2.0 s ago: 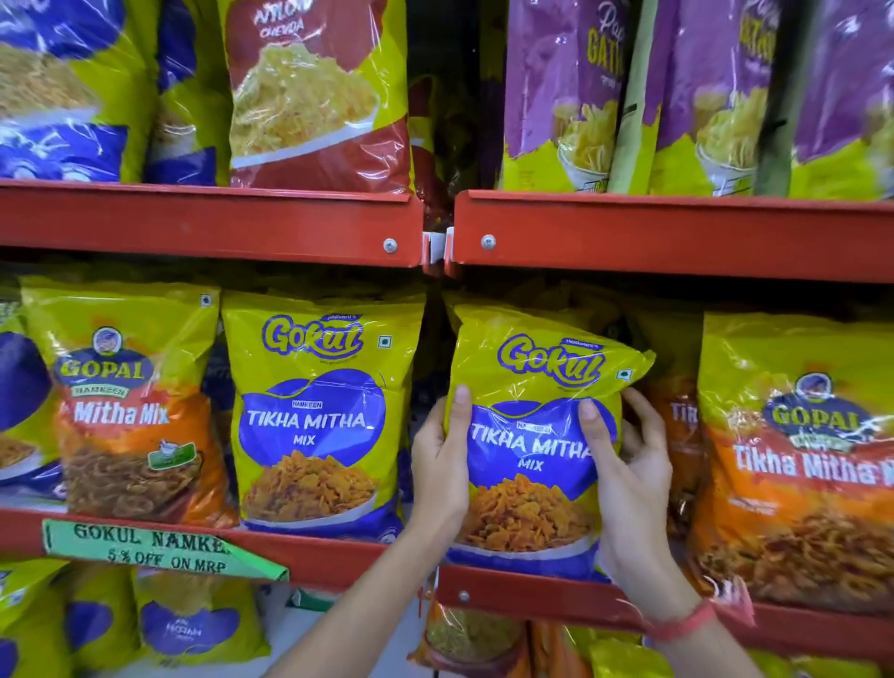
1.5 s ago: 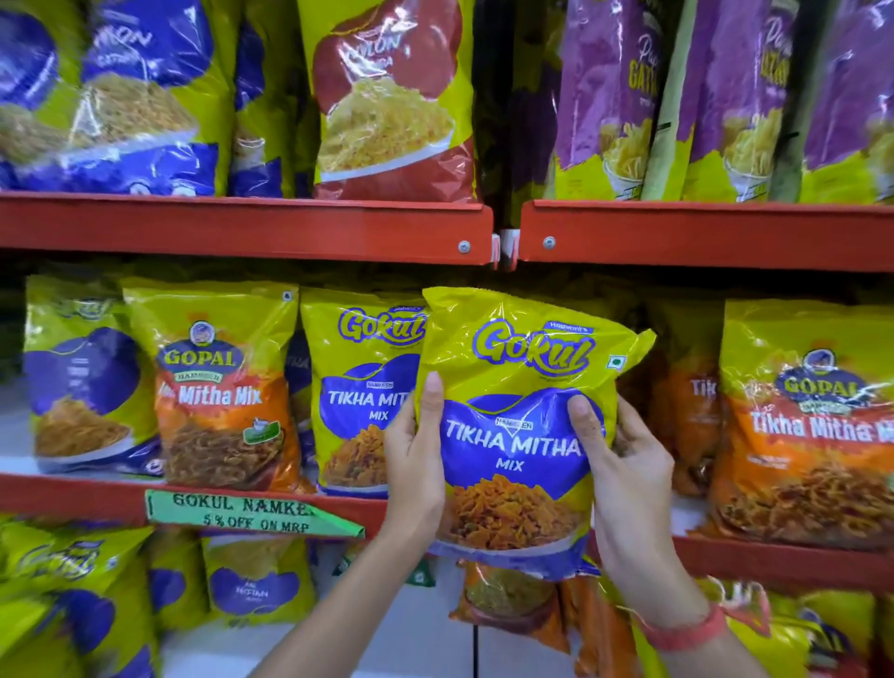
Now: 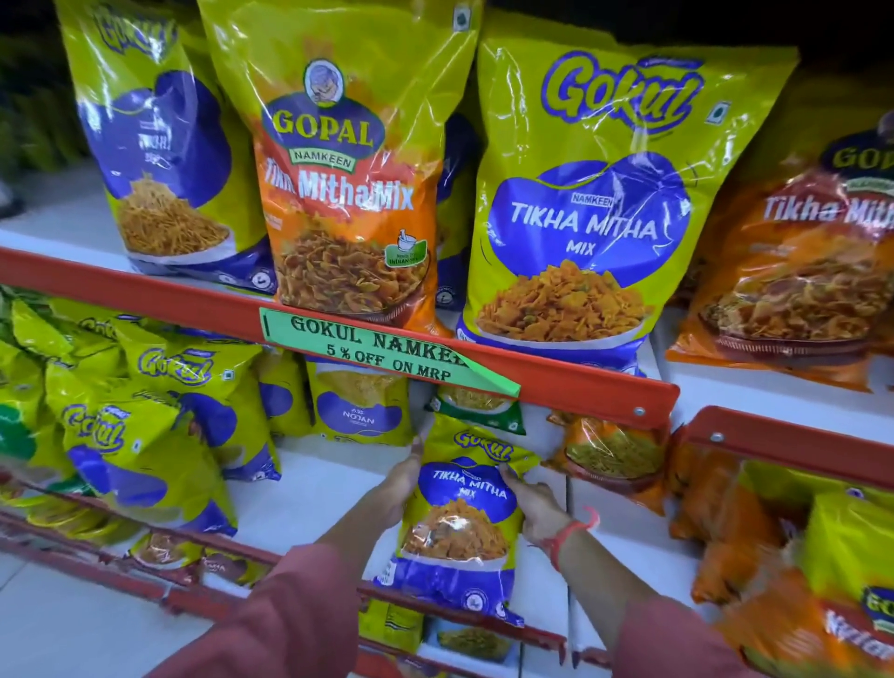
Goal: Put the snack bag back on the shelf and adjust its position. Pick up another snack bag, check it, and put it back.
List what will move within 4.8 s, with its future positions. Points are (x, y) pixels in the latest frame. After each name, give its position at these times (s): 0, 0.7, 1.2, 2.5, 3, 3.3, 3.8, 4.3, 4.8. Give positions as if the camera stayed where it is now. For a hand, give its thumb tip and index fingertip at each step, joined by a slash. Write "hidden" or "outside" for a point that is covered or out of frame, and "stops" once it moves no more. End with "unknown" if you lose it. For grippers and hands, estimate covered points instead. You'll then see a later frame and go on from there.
yellow and blue Gokul Tikha Mitha Mix bag: (461, 514) (479, 488) (479, 488) (479, 488) (479, 488) (479, 488) (479, 488) (463, 512) (461, 510)
yellow and orange Gopal Tikha Mitha Mix bag: (346, 161) (346, 161) (346, 172) (853, 224) outside outside (813, 278) stops
left hand: (413, 434)/(433, 468) (270, 232)/(300, 249) (275, 179)/(302, 181) (765, 349)/(757, 258) (852, 354)/(809, 282) (852, 337)/(811, 275) (596, 406)/(627, 413) (428, 477)/(418, 481) (420, 468)/(432, 490)
right hand: (493, 466)/(496, 491) (401, 277)/(422, 232) (361, 208)/(394, 190) outside outside outside (700, 456)/(658, 439) (519, 487)/(519, 515) (507, 482)/(495, 519)

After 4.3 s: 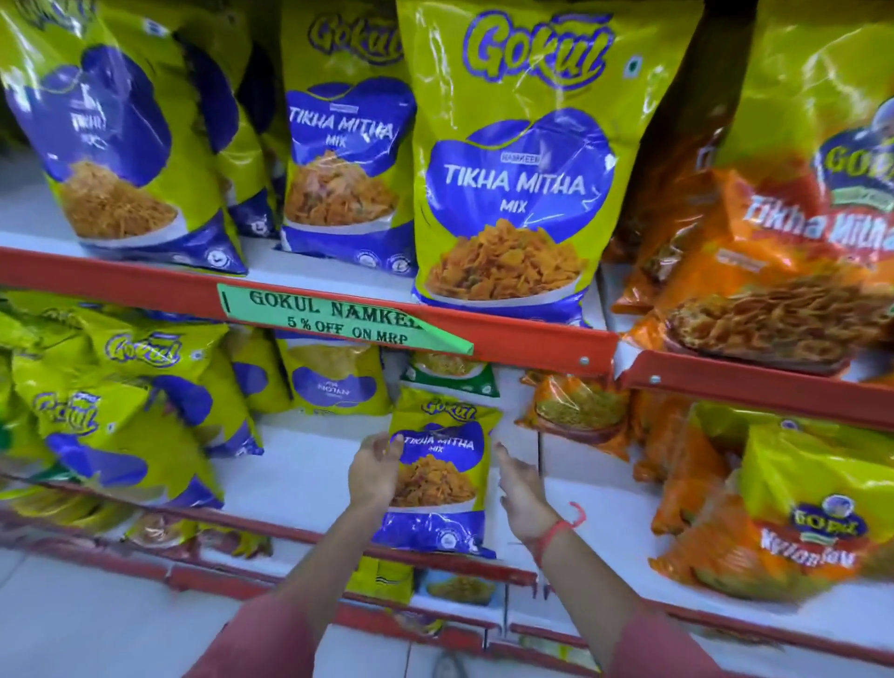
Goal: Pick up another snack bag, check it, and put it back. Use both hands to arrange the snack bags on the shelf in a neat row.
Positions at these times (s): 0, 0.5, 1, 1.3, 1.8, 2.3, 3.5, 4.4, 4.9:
yellow and blue Gokul Tikha Mitha Mix bag: (437, 470) (437, 469) (424, 478) (405, 480) (304, 305) (258, 77) (253, 144) (301, 141) (265, 112)
left hand: (401, 440)/(394, 445) (395, 433)/(408, 453) (374, 458)/(389, 471) (342, 477)/(359, 479) (187, 309)/(235, 293) (148, 53)/(202, 75) outside (282, 162)/(251, 86) (350, 165)/(321, 67)
right hand: (488, 443)/(489, 468) (478, 440)/(469, 475) (466, 450)/(455, 469) (466, 464)/(450, 462) (409, 302)/(386, 282) (358, 91)/(343, 62) (359, 11)/outside (310, 176)/(343, 104) (427, 171)/(472, 68)

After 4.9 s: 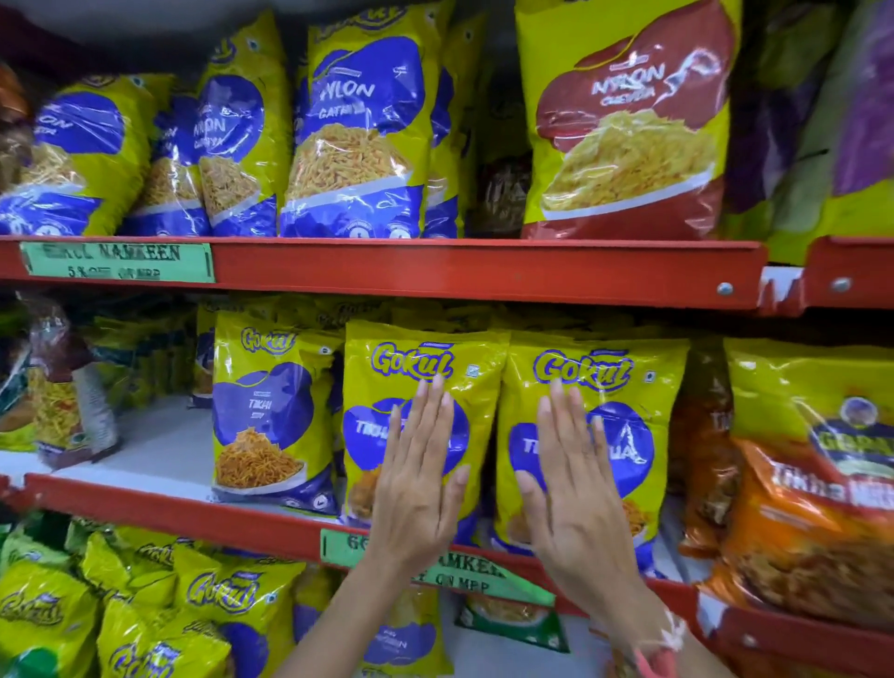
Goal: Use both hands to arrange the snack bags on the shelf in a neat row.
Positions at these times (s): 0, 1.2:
yellow and blue Gokul Tikha Mitha Mix bag: (416, 426) (524, 438)
left hand: (464, 453)/(446, 391) (739, 381)/(722, 365)
right hand: (521, 459)/(546, 393) outside

